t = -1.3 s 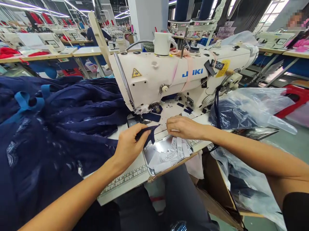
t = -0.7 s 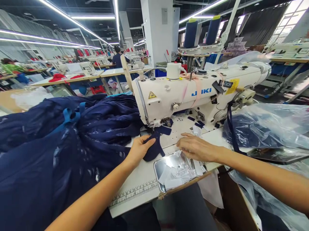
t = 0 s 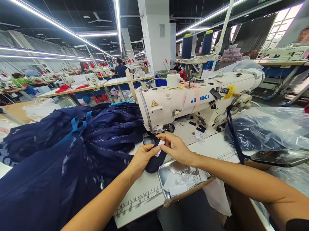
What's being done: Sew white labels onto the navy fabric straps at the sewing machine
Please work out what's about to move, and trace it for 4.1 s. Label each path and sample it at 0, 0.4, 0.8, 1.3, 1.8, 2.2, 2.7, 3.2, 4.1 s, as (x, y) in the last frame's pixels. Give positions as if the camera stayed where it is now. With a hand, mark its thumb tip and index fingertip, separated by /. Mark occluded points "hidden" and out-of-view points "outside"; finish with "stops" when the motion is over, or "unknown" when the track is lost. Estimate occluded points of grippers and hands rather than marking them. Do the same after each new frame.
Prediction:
navy fabric strap: (155, 160) (156, 162) (157, 162) (151, 163) (159, 143) (158, 146) stops
white label: (160, 148) (158, 150) (158, 150) (154, 149) hidden hidden hidden hidden hidden
left hand: (162, 148)/(161, 151) (163, 147)/(160, 151) (163, 148)/(162, 150) (158, 146)/(156, 149) (157, 147)/(158, 150) (158, 149)/(157, 154) (157, 152)/(155, 156) (155, 152)/(155, 153) (157, 151)/(158, 151)
right hand: (162, 146)/(156, 139) (160, 143)/(162, 145) (160, 144)/(163, 146) (168, 138)/(168, 140) (178, 118)/(173, 118) (178, 119)/(175, 119) (168, 145)/(169, 148) (164, 144)/(164, 147) (164, 148)/(161, 149)

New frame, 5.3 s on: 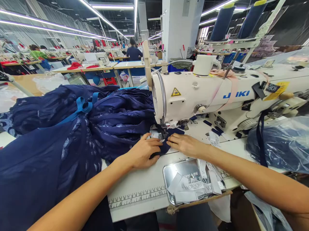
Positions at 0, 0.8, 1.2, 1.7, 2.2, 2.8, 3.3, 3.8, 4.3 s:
navy fabric strap: (164, 148) (168, 141) (168, 140) (169, 138) (163, 135) stops
left hand: (159, 155)/(160, 155) (165, 146)/(166, 148) (165, 145)/(166, 146) (166, 141)/(167, 142) (152, 140)/(159, 138) (156, 139)/(161, 138) (162, 140)/(165, 141) (158, 141)/(164, 140) (156, 141)/(164, 140)
right hand: (174, 146)/(166, 145) (175, 138)/(166, 136) (174, 137)/(166, 135) (174, 135)/(165, 133) (172, 139)/(168, 137) (171, 139)/(165, 140) (172, 140)/(166, 141) (171, 142)/(166, 139) (168, 145)/(166, 139)

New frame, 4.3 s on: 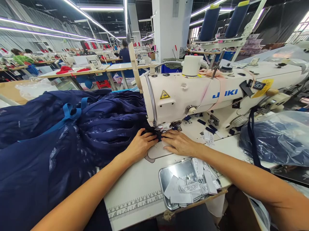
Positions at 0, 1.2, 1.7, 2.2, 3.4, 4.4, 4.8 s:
navy fabric strap: (158, 136) (159, 136) (160, 136) (160, 136) (169, 139) stops
navy fabric bundle tied with blue ribbon: (75, 133) (75, 133) (75, 133) (75, 133) (75, 133) (83, 166) (75, 169)
left hand: (151, 144)/(159, 142) (152, 137)/(153, 134) (152, 136)/(153, 134) (154, 134)/(153, 133) outside outside outside
right hand: (164, 148)/(161, 141) (167, 144)/(168, 141) (165, 145)/(166, 142) (160, 151)/(162, 139) (134, 184)/(131, 180) outside/(67, 228) outside/(60, 226)

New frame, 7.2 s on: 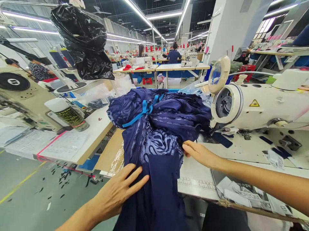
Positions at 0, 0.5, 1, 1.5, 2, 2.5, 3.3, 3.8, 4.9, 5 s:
navy fabric bundle tied with blue ribbon: (154, 132) (156, 128) (160, 126) (158, 128) (155, 128) (151, 130) (152, 123) stops
navy fabric strap: hidden hidden hidden hidden hidden (190, 171) (189, 164) (183, 148) (208, 151) (207, 150)
left hand: (121, 195)/(148, 177) (151, 156)/(167, 145) (167, 147)/(169, 148) (164, 161)/(170, 149) (167, 148)/(165, 152) (177, 160)/(177, 156) (178, 160)/(177, 158) (171, 140)/(172, 140) (207, 146)/(205, 146) (207, 145)/(205, 146)
right hand: (183, 144)/(184, 151) (181, 132)/(181, 139) (189, 150)/(187, 150) outside (182, 136)/(178, 145) (167, 141)/(169, 149) (183, 114)/(183, 112) (185, 121)/(184, 118) (211, 136)/(200, 141) (212, 140)/(200, 140)

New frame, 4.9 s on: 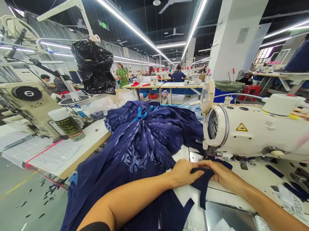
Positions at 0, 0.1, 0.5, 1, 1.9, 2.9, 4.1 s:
navy fabric strap: (203, 180) (202, 178) (203, 184) (214, 182) stops
left hand: (202, 173)/(201, 173) (202, 172)/(201, 172) (204, 177)/(196, 177) (203, 172)/(194, 166) (203, 173)/(198, 166) stops
right hand: (206, 162)/(195, 166) (206, 166)/(195, 165) (199, 171)/(208, 180) (222, 178)/(227, 182) (217, 177)/(223, 183) (214, 177)/(223, 182) (215, 177)/(224, 182)

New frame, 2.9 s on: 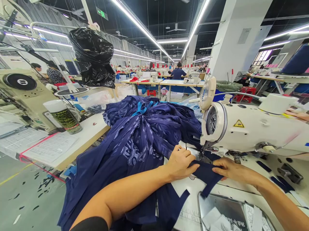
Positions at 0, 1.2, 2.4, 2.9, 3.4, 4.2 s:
navy fabric strap: (207, 174) (207, 174) (203, 172) (199, 169) stops
left hand: (198, 166)/(193, 161) (199, 166)/(194, 162) (191, 152)/(190, 145) (178, 138)/(176, 141) (180, 140)/(177, 140) (176, 138)/(174, 140)

